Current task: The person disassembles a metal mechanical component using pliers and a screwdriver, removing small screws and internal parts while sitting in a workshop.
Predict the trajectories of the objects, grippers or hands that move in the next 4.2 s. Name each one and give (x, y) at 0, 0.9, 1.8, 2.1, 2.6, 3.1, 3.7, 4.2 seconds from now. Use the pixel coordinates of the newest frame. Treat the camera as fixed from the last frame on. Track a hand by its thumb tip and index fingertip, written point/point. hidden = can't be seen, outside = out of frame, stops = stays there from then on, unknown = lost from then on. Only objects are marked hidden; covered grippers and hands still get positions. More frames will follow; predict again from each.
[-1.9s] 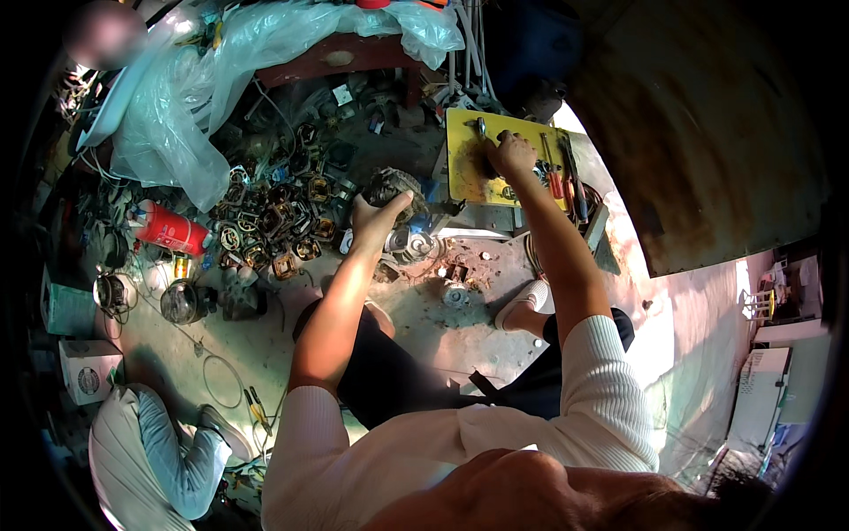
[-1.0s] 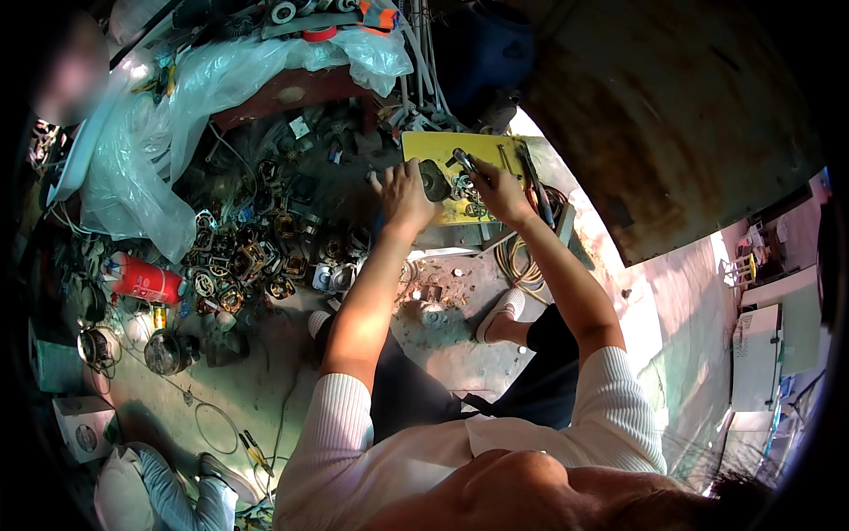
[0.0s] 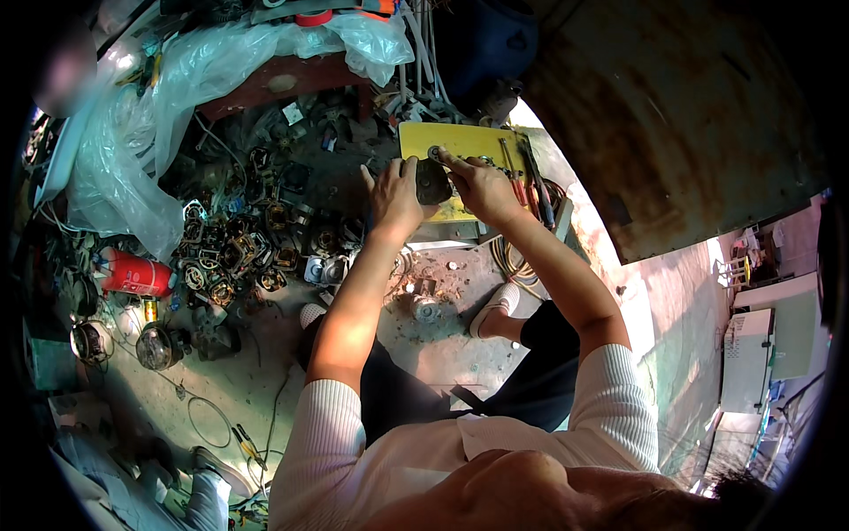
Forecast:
metal wrench with dark handle: (450, 165) (448, 167) (460, 172) (451, 172) (444, 174) (450, 174) (438, 180) (441, 178)
left hand: (432, 207)/(411, 158) (434, 203)/(415, 164) (439, 207)/(424, 167) (434, 213)/(410, 158) (431, 213)/(402, 158) (420, 214)/(409, 160) stops
right hand: (454, 174)/(442, 149) (455, 180)/(447, 155) (461, 175)/(452, 155) (453, 178)/(446, 155) (446, 189)/(442, 156) (464, 187)/(448, 156) (450, 197)/(439, 166) (452, 198)/(439, 162)

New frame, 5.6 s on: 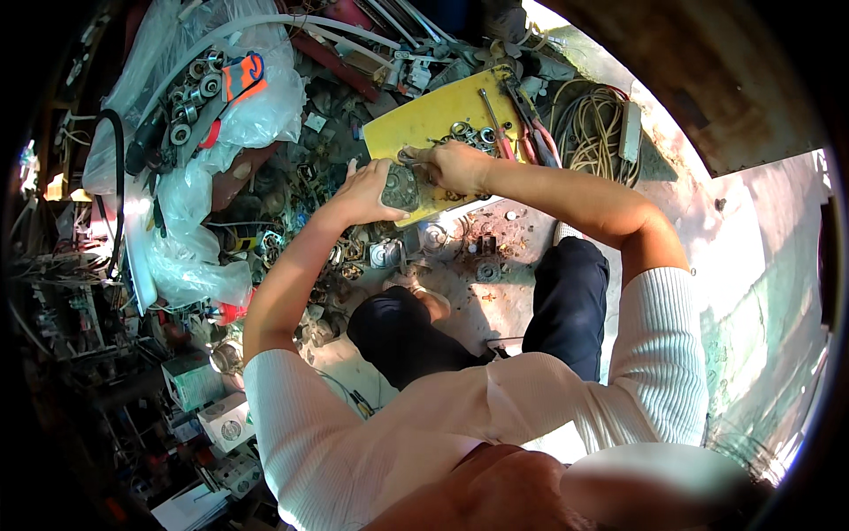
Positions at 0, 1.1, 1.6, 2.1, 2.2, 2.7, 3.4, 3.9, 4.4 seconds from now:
metal wrench with dark handle: (422, 162) (424, 162) (424, 164) (425, 168) (427, 166) (427, 171) (428, 180) (440, 178) (439, 172)
right hand: (433, 168)/(406, 151) (441, 175)/(407, 154) (433, 173)/(407, 149) (438, 187)/(410, 150) (443, 186)/(410, 151) (440, 185)/(409, 158) (446, 191)/(409, 172) (439, 182)/(433, 156) (452, 174)/(417, 157)

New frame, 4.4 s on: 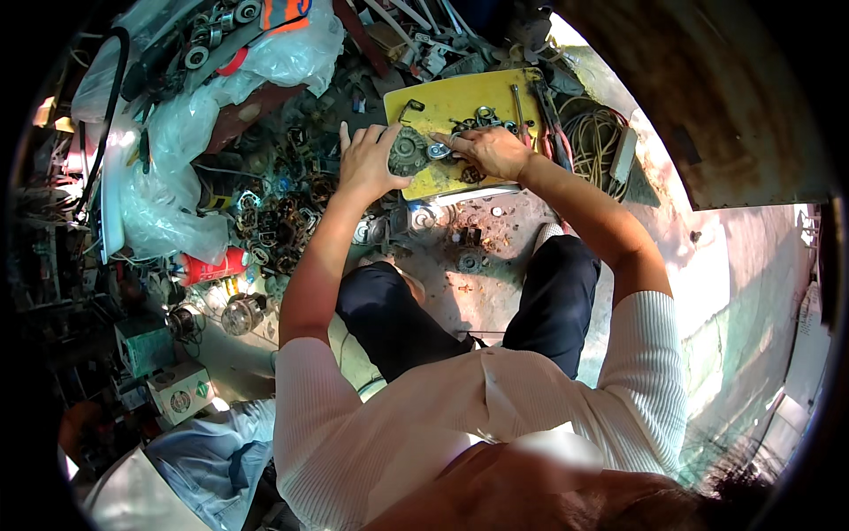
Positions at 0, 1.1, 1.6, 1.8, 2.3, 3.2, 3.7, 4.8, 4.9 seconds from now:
metal wrench with dark handle: (454, 153) (463, 169) (466, 157) (463, 157) (456, 160) (451, 155) (450, 158) stops
left hand: (404, 178)/(396, 125) (421, 174)/(388, 129) (433, 174)/(402, 134) stops
right hand: (465, 158)/(435, 134) (462, 179)/(464, 151) (462, 163)/(466, 138) (459, 163)/(462, 138) (455, 168)/(458, 140) (443, 157)/(449, 130) (447, 163)/(449, 135) (442, 170)/(444, 136) (444, 172)/(443, 137)

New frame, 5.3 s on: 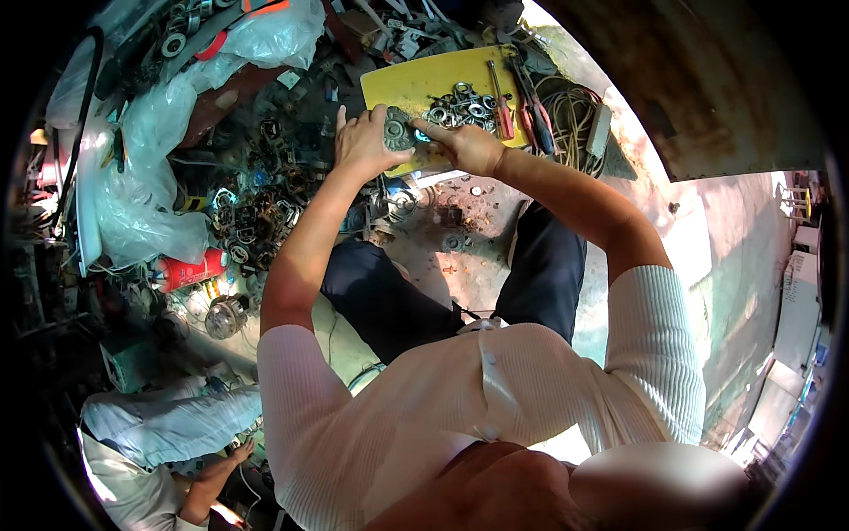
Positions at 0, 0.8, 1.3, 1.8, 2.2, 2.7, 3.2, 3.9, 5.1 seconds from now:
metal wrench with dark handle: (435, 142) (431, 142) (436, 140) (436, 140) (427, 138) (427, 140) (429, 137) (430, 136) (503, 82)
right hand: (437, 152)/(415, 121) (430, 149)/(423, 116) (438, 150)/(421, 113) (437, 156)/(412, 119) (425, 148)/(416, 111) (428, 150)/(419, 113) (430, 145)/(419, 109) (437, 152)/(407, 118) (502, 112)/(508, 115)

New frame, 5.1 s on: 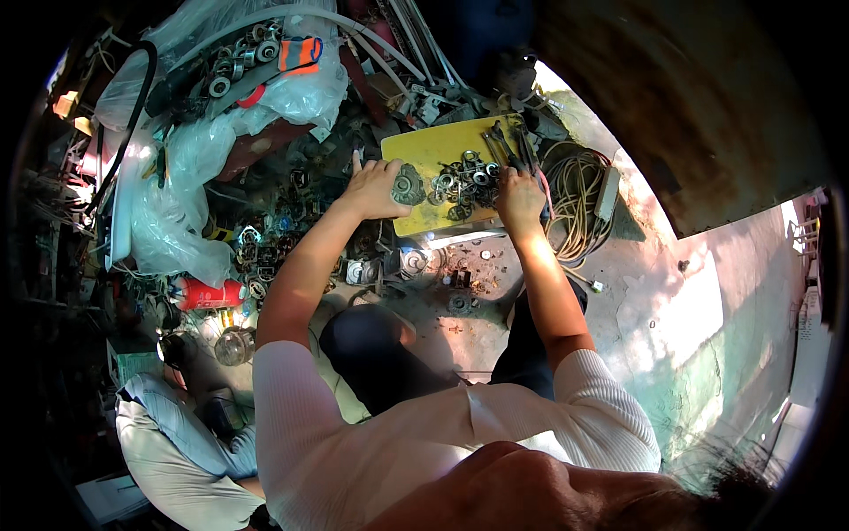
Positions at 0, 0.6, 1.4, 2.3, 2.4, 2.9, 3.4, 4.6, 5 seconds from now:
red-handled screwdriver: (499, 157) (502, 157) (451, 186) (445, 189) (444, 190) (445, 190) (448, 188) (452, 179) (453, 179)
left hand: (403, 211)/(395, 161) (400, 199)/(391, 157) (402, 196)/(395, 169) (405, 196)/(394, 165) (404, 197)/(393, 165) (401, 194)/(394, 166) stops
right hand: (504, 177)/(510, 179) (503, 160)/(516, 165) (463, 207)/(461, 197) (467, 204)/(461, 200) (466, 208)/(462, 203) (465, 204)/(457, 200) (466, 200)/(471, 193) (472, 179)/(471, 182) (472, 184)/(473, 183)

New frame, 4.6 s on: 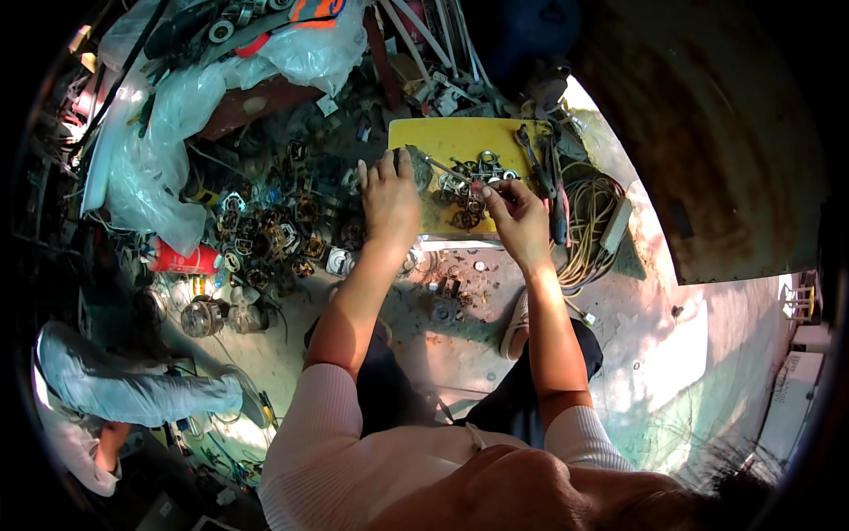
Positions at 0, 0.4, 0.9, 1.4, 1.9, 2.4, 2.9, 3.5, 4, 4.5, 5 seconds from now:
right hand: (490, 186)/(486, 188) (487, 191)/(488, 189) (491, 191)/(490, 182) (481, 195)/(484, 187) (479, 193)/(475, 193) (484, 193)/(470, 205) (497, 182)/(476, 196) (497, 186)/(469, 195) (493, 188)/(476, 187) (478, 196)/(479, 182) (477, 202)/(480, 181)

